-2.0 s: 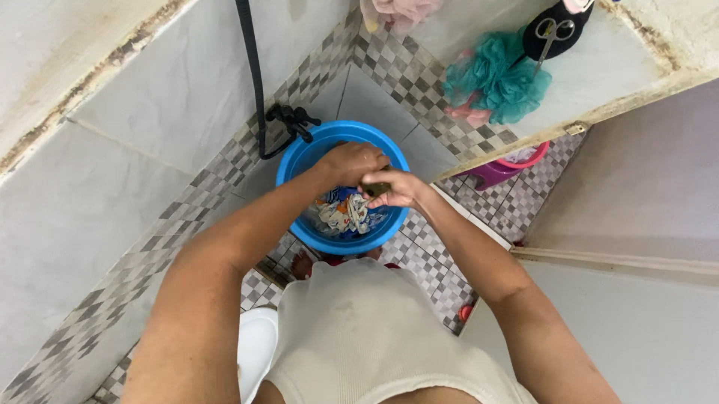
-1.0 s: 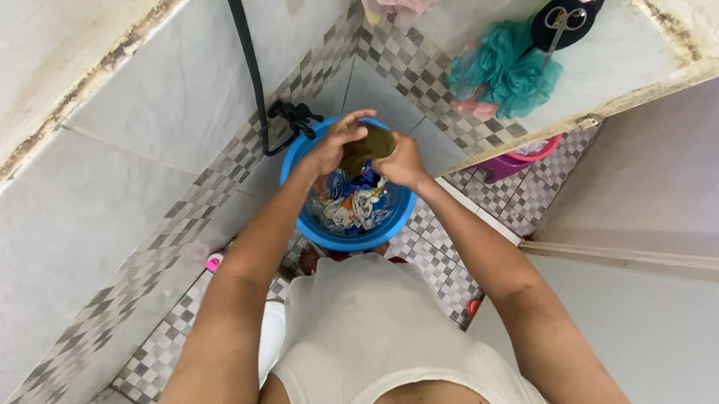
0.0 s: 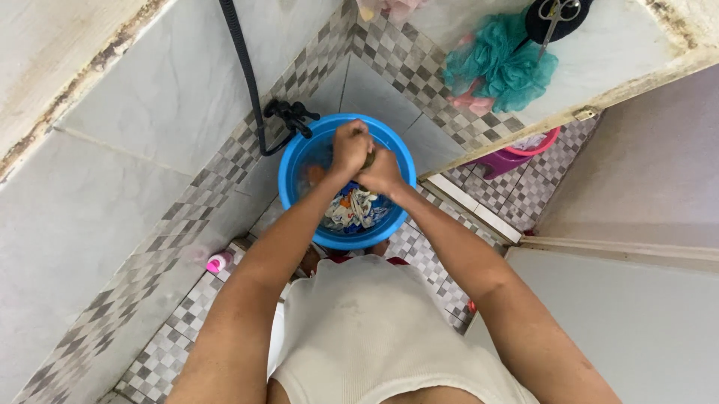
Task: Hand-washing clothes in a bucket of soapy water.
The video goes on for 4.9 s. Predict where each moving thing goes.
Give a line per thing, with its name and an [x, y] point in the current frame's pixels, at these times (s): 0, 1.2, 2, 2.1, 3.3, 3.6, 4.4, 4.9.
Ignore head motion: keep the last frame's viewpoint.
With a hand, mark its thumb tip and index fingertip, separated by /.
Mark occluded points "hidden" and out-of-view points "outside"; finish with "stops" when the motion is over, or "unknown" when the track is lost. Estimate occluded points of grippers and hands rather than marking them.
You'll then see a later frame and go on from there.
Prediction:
olive green garment: [368, 158] [320, 167] stops
cream printed garment with orange trim: [353, 208] [353, 208] [366, 183] [367, 180] [356, 164] [355, 169] [360, 163] [359, 139]
left hand: [368, 139]/[368, 140] [321, 214]/[321, 209] [347, 201]/[338, 175] [351, 194]/[338, 164] [349, 133]/[356, 115] [379, 156]/[368, 130] [365, 136]/[366, 131] [373, 134]/[363, 128]
right hand: [349, 171]/[358, 152] [377, 210]/[380, 208] [393, 182]/[378, 180] [401, 186]/[382, 182] [376, 141]/[354, 142] [369, 140]/[346, 141] [389, 137]/[337, 148] [342, 170]/[347, 158]

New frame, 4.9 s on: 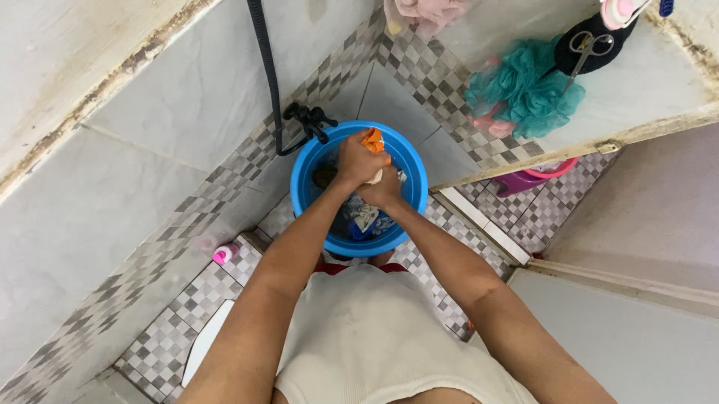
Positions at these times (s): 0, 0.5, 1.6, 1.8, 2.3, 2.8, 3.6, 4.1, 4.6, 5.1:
cream printed garment with orange trim: [372, 156] [377, 147] [371, 157] [380, 160] [371, 192] [354, 163] [366, 184] [387, 135] stops
royal blue printed garment: [358, 230] [358, 230] [358, 230] [358, 230] [358, 230] [358, 230] [358, 230] [358, 230] [391, 194] [386, 162]
dark navy garment: [365, 158] [365, 158] [365, 158] [365, 158] [365, 158] [365, 158] [365, 158] [365, 158] [379, 176] [368, 197]
left hand: [386, 153]/[376, 146] [404, 158]/[379, 131] [381, 152]/[377, 143] [360, 161]/[355, 146] [332, 214]/[334, 203] [334, 252]/[334, 242] [338, 243]/[338, 236] stops
right hand: [353, 184]/[358, 173] [367, 174]/[376, 145] [372, 180]/[374, 166] [388, 183]/[394, 163] [381, 200]/[381, 185] [351, 212]/[351, 176] [365, 229]/[372, 198] [347, 202]/[351, 179] [378, 214]/[392, 200] [349, 194]/[361, 177]

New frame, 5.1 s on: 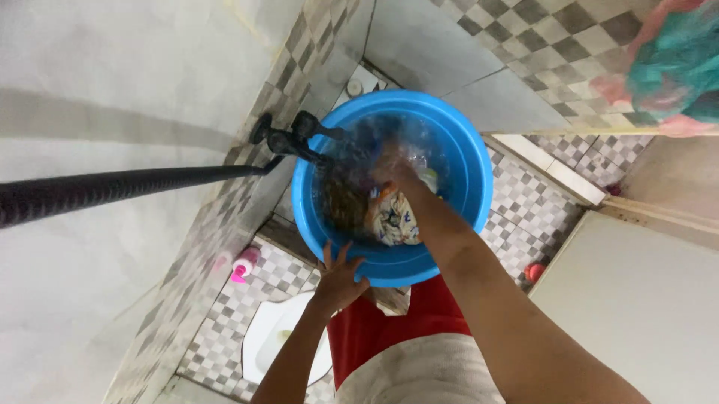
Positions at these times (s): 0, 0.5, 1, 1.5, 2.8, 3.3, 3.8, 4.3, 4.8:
cream printed garment with orange trim: [393, 217] [393, 217] [393, 217] [393, 217] [393, 217] [393, 217] [398, 161] [377, 228] hidden
light blue patterned garment: [423, 266] [423, 266] [423, 266] [423, 266] [361, 173] [355, 171] [352, 176] [353, 216] outside
royal blue printed garment: [419, 215] [401, 199] [401, 199] [381, 229] [391, 237] stops
dark purple garment: [356, 213] [330, 217] stops
dark navy garment: [391, 210] [380, 237] [390, 239] hidden hidden hidden hidden hidden hidden
white garment with yellow trim: [426, 180] [426, 180] [400, 189] [390, 193] [363, 224] stops
left hand: [365, 282]/[361, 262] [364, 285]/[360, 262] [363, 283]/[358, 261] [362, 285]/[356, 263] [363, 287]/[358, 264] [362, 286]/[356, 261] [361, 280]/[353, 255] [358, 273]/[347, 245] [375, 292]/[353, 242]
right hand: [362, 193]/[374, 157] [413, 255]/[407, 236] [374, 173]/[383, 167] [394, 242]/[399, 207] [366, 214]/[383, 196] [381, 192]/[392, 190] [388, 199]/[405, 169] [395, 213]/[400, 201] outside

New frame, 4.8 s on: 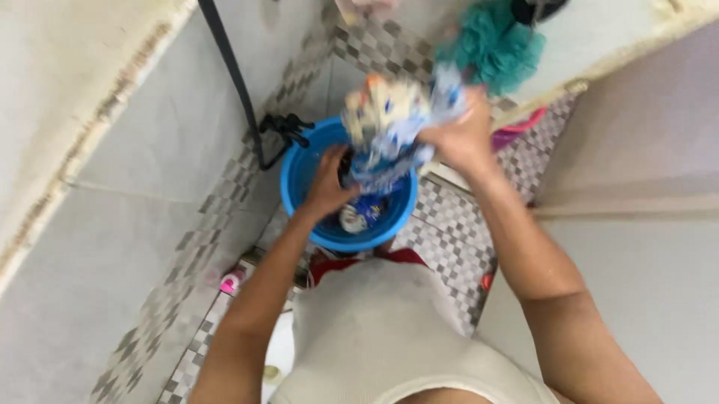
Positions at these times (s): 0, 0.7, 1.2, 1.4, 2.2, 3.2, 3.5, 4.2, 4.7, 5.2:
cream printed garment with orange trim: [380, 107] [359, 182] [355, 190] [355, 190] [355, 190] [355, 190] [355, 190] [355, 190] [349, 187] [357, 213]
light blue patterned garment: [407, 140] [348, 184] [352, 172] [357, 154] [356, 174] [367, 161] [357, 196] [324, 176] stops
left hand: [358, 187]/[342, 146] [318, 179]/[318, 184] [351, 134]/[351, 152] [361, 133]/[348, 154] [348, 154]/[347, 155] [366, 168]/[336, 149] [338, 189]/[329, 173] [308, 200]/[303, 179] [322, 231]/[288, 216] [327, 225]/[292, 209]
right hand: [412, 126]/[423, 111] [369, 175]/[369, 165] [378, 193]/[372, 152] [366, 179]/[357, 151] [366, 161]/[363, 141] [374, 179]/[369, 154] [399, 166]/[412, 162] [386, 198]/[387, 192] [336, 199]/[321, 166] [355, 197]/[350, 189]

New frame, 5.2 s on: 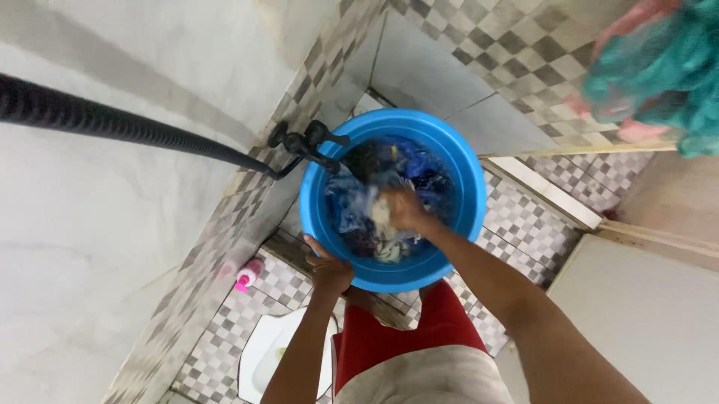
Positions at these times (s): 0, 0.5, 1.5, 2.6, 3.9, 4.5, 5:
olive green garment: [365, 164] [365, 164] [365, 164] [365, 164] [365, 164] [392, 213] [329, 221]
cream printed garment with orange trim: [384, 213] [369, 187] [420, 202] [419, 204] [413, 186] stops
right hand: [385, 211]/[379, 197] [372, 193]/[374, 164] [354, 214]/[359, 174] [381, 191]/[389, 157] [359, 197]/[365, 185] [420, 232]/[427, 191] [373, 180]/[379, 163]

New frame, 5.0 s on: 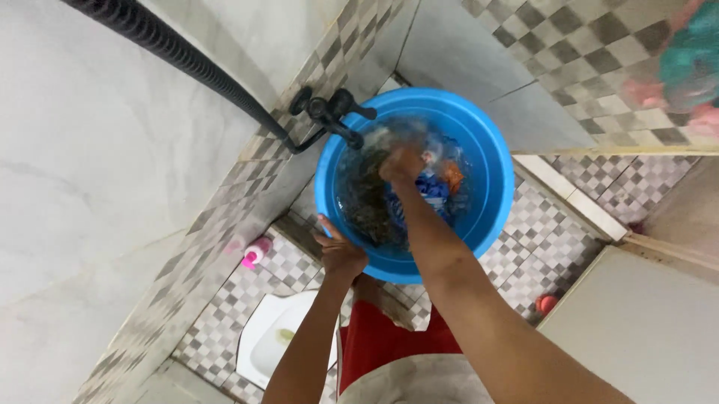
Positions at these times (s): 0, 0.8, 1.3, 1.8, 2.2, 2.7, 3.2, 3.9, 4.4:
cream printed garment with orange trim: [447, 168] [402, 201] [372, 177] [411, 216] [383, 201] [397, 227] [391, 209] [409, 239] [401, 226]
light blue patterned garment: [420, 178] [420, 178] [420, 178] [420, 178] [403, 184] [392, 188] [387, 204] [383, 219] [366, 221]
royal blue printed garment: [425, 196] [425, 196] [425, 196] [425, 196] [425, 196] [425, 196] [445, 150] [440, 197] [423, 178]
right hand: [389, 169]/[397, 152] [406, 228]/[404, 177] [388, 185]/[391, 171] [430, 245]/[436, 191] [394, 202]/[395, 180] [430, 237]/[427, 213] [390, 193]/[414, 148] [432, 246]/[440, 223] [397, 179]/[390, 163]

